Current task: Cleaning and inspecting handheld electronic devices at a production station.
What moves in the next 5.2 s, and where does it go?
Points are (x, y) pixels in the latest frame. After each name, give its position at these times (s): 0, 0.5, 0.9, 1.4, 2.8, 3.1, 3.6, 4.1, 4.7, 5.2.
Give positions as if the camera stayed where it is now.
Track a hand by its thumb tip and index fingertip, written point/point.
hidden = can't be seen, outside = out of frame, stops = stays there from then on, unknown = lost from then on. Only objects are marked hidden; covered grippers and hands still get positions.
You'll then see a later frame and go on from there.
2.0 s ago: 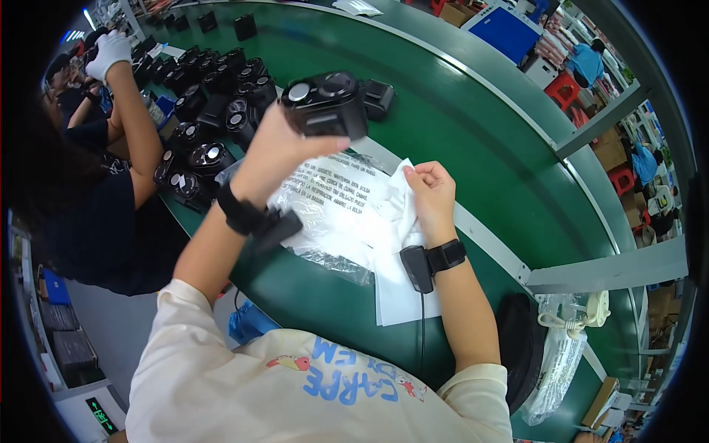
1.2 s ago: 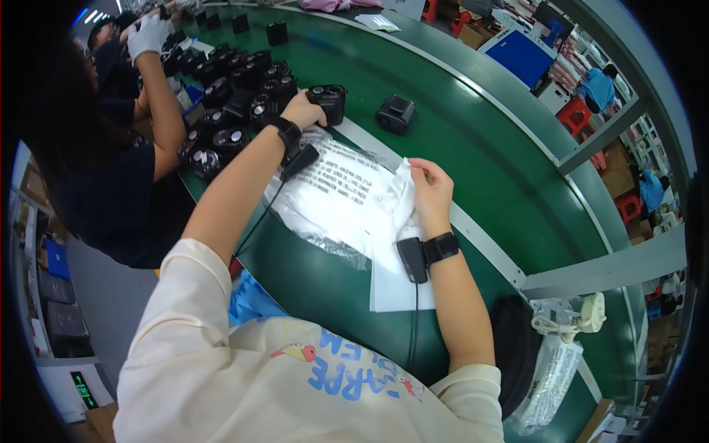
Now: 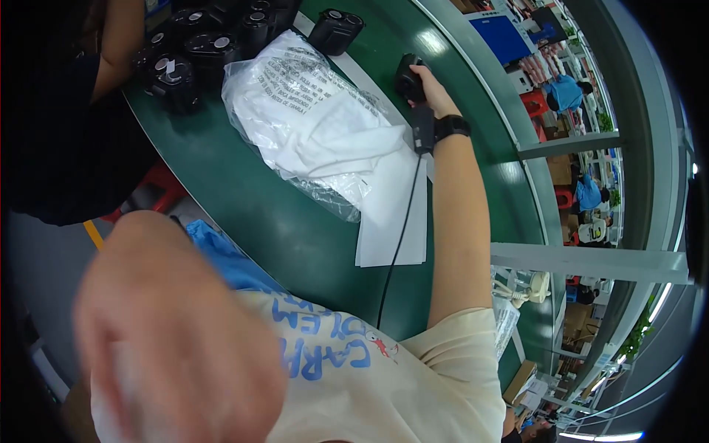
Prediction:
black handheld fan device: (410, 78) (465, 166) (462, 189) (446, 219) hidden hidden hidden hidden hidden hidden
white wrapping pouch: (392, 210) (401, 227) (403, 215) (413, 258) (405, 247) (452, 206) (492, 180) (495, 182) (497, 187) (530, 206)
blue cloth: (227, 261) (227, 261) (227, 261) (227, 261) (227, 261) (227, 261) (227, 261) (227, 261) (209, 260) (306, 304)
left hand: (193, 435)/outside (381, 212)/(395, 188) (391, 181)/(392, 169) (394, 208)/(398, 203) (437, 233)/(447, 232) (265, 266)/(279, 267) (255, 179)/(260, 168) (330, 187)/(336, 173) (216, 267)/(232, 250) (360, 307)/(351, 290)
right hand: (416, 66)/(408, 82) (467, 166)/(446, 160) (457, 195)/(441, 175) (426, 252)/(423, 192) (429, 241)/(432, 218) (484, 204)/(483, 203) (508, 171)/(511, 179) (507, 179)/(508, 186) (508, 187)/(506, 189) (491, 150)/(508, 135)

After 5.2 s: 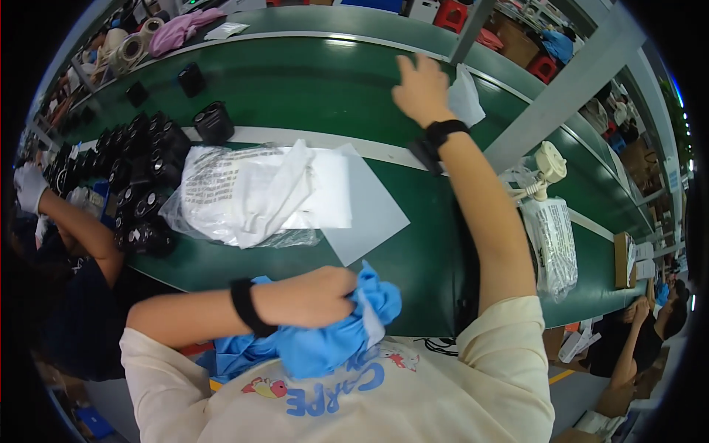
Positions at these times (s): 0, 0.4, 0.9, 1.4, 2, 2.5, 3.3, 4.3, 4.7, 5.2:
black handheld fan device: (192, 79) (192, 79) (192, 79) (192, 79) (192, 79) (192, 79) (192, 79) (249, 59) (230, 44) (248, 49)
blue cloth: (321, 332) (330, 307) (299, 281) stops
left hand: (361, 311)/(354, 300) (409, 309)/(405, 298) (388, 161)/(402, 170) (313, 101)/(321, 99) (312, 105)/(319, 103) (312, 107)/(318, 106) (307, 103)/(310, 104) (246, 87)/(250, 84) (174, 55)/(189, 46) (205, 47)/(224, 50)
right hand: (404, 87)/(404, 62) (325, 96)/(324, 94) (338, 81)/(336, 83) (318, 74)/(315, 76) (312, 75)/(308, 77) (308, 77)/(305, 80) (304, 77)/(300, 78) (263, 59)/(257, 62) (238, 36)/(231, 38) (255, 40)/(264, 41)

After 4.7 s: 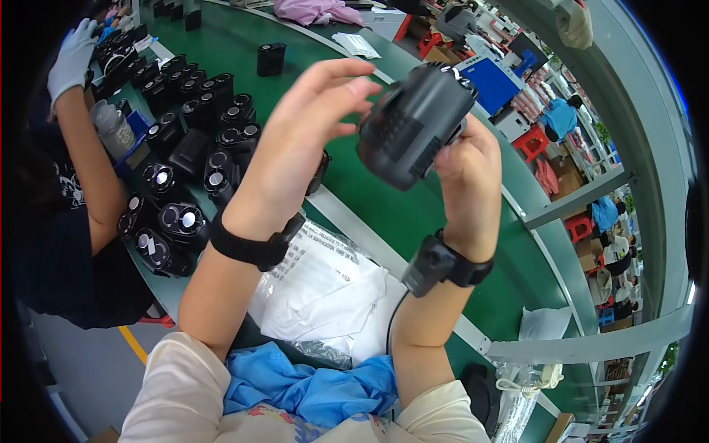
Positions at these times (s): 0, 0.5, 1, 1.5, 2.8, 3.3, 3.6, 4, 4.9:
black handheld fan device: (415, 124) (461, 187) (440, 171) (433, 166) (413, 158) (415, 175) (409, 190) (403, 188) (408, 194)
left hand: (350, 79)/(368, 75) (406, 121)/(407, 130) (394, 115)/(394, 132) (387, 108)/(391, 134) (360, 95)/(423, 118) (353, 110)/(430, 141) (349, 115)/(437, 148) (336, 116)/(430, 149) (345, 118)/(435, 154)
right hand: (442, 138)/(426, 123) (460, 170)/(461, 173) (462, 139)/(443, 154) (465, 121)/(431, 137) (455, 130)/(447, 151) (465, 146)/(456, 166) (464, 172)/(450, 183) (452, 181)/(441, 185) (435, 189)/(438, 187)

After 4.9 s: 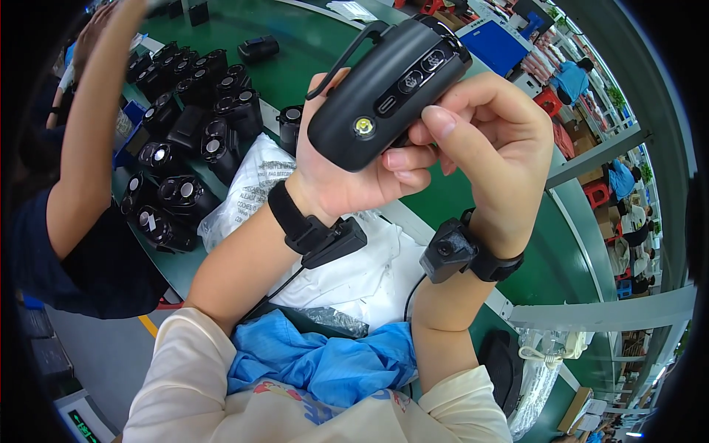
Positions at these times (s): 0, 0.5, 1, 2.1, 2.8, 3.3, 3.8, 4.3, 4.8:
black handheld fan device: (388, 93) (383, 93) (376, 85) (372, 95) (352, 80) (376, 84) (469, 65) (463, 65) (454, 54)
left hand: (334, 63)/(433, 84) (338, 67)/(433, 84) (316, 67)/(421, 68) (284, 78)/(389, 63) (320, 60)/(412, 70) (337, 63)/(426, 82) (415, 97)/(398, 36) (416, 113)/(411, 42) (411, 102)/(404, 35)
right hand: (436, 115)/(440, 115) (419, 122)/(430, 116) (422, 114)/(439, 111) (401, 131)/(457, 113) (393, 130)/(444, 69) (418, 108)/(431, 52) (488, 88)/(494, 62) (497, 92)/(471, 34) (470, 91)/(502, 65)

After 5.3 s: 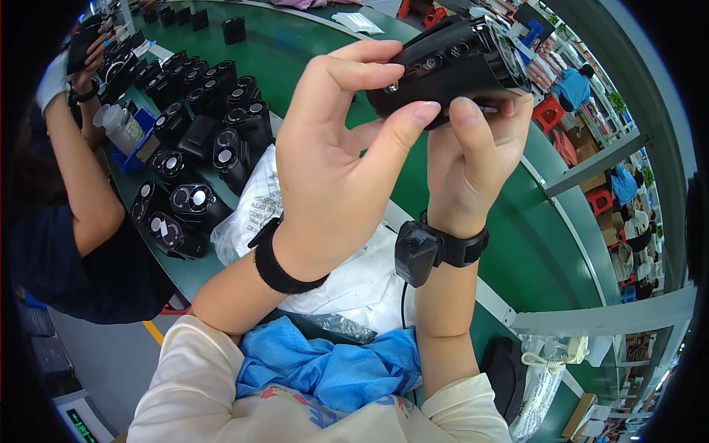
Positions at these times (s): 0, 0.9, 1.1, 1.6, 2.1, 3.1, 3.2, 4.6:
black handheld fan device: (449, 69) (463, 82) (475, 84) (474, 97) (457, 109) (433, 115) stops
left hand: (422, 116)/(399, 71) (431, 133)/(420, 76) (433, 138)/(438, 83) (427, 134)/(437, 92) (434, 125)/(434, 101) (425, 137)/(410, 137) (425, 137)/(410, 137) (424, 134)/(402, 138)
right hand: (441, 108)/(504, 103) (491, 113)/(486, 64) (498, 110)/(482, 57) (502, 122)/(471, 42) (508, 87)/(441, 52) (484, 74)/(429, 74) (485, 74)/(429, 74) (485, 79)/(416, 62)

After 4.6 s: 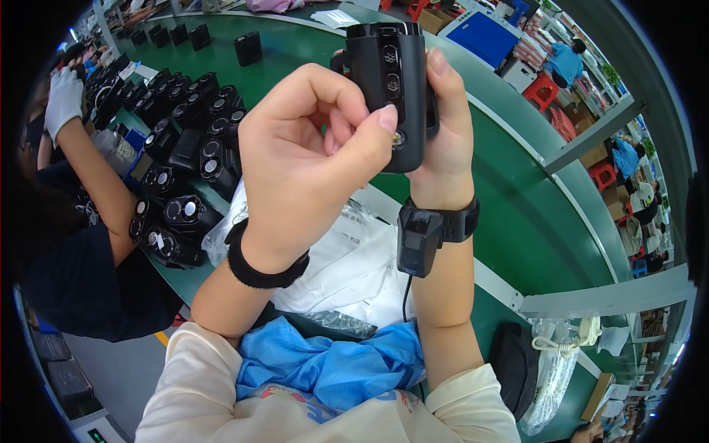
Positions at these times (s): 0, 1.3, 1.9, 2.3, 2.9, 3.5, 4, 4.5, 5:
black handheld fan device: (388, 94) (388, 92) (388, 93) (385, 93) (391, 94) (402, 98) (400, 99) (399, 99) (392, 96)
right hand: (445, 52)/(374, 47) (443, 52)/(372, 49) (428, 44)/(401, 67) (427, 45)/(400, 68) (428, 49)/(418, 70) (462, 57)/(378, 43) (443, 49)/(411, 66) (439, 51)/(410, 69) (433, 47)/(413, 68)

